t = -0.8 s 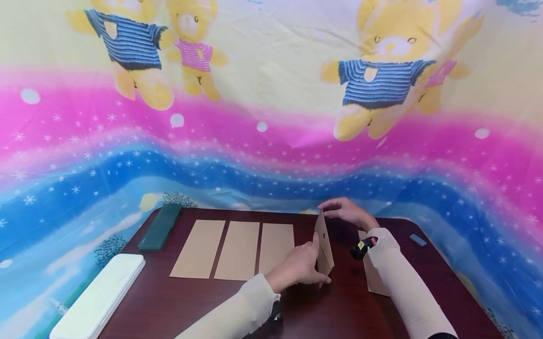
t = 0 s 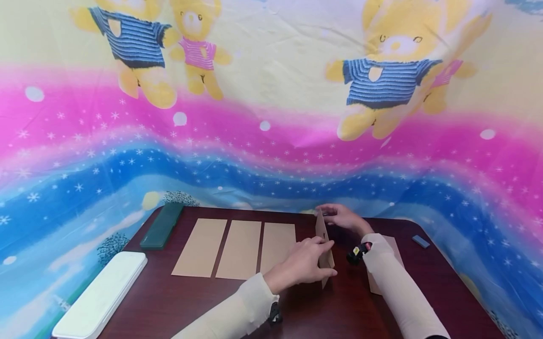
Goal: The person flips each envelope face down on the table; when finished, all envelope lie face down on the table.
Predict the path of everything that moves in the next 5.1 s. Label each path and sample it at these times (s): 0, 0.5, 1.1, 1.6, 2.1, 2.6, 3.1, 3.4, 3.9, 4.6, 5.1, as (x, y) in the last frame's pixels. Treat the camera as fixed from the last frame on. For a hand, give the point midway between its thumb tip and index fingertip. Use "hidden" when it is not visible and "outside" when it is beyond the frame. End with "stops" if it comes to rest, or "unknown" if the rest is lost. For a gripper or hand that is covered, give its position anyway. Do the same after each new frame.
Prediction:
left hand: (339, 258) (336, 260) (332, 255) (324, 260) (318, 270) (311, 278) (310, 283) (325, 281) (371, 288) (381, 294) (378, 293)
right hand: (321, 213) (321, 226) (326, 223) (334, 220) (336, 220) (330, 226) (328, 229) (344, 227) (393, 239) stops

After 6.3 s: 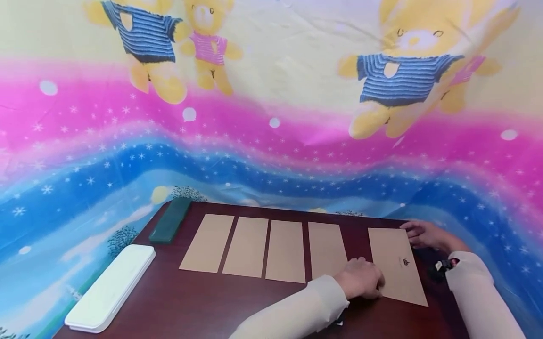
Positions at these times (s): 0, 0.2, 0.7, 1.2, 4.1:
brown kraft envelope: (396, 265) (398, 262) (395, 257) (388, 253) (386, 253)
left hand: (384, 296) (382, 293) (387, 281) (389, 280) (400, 270)
right hand: (409, 237) (409, 234) (399, 225) (387, 218) (381, 229)

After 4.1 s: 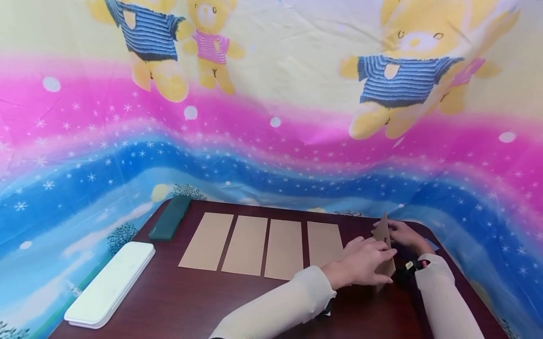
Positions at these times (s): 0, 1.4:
left hand: (399, 270) (380, 283)

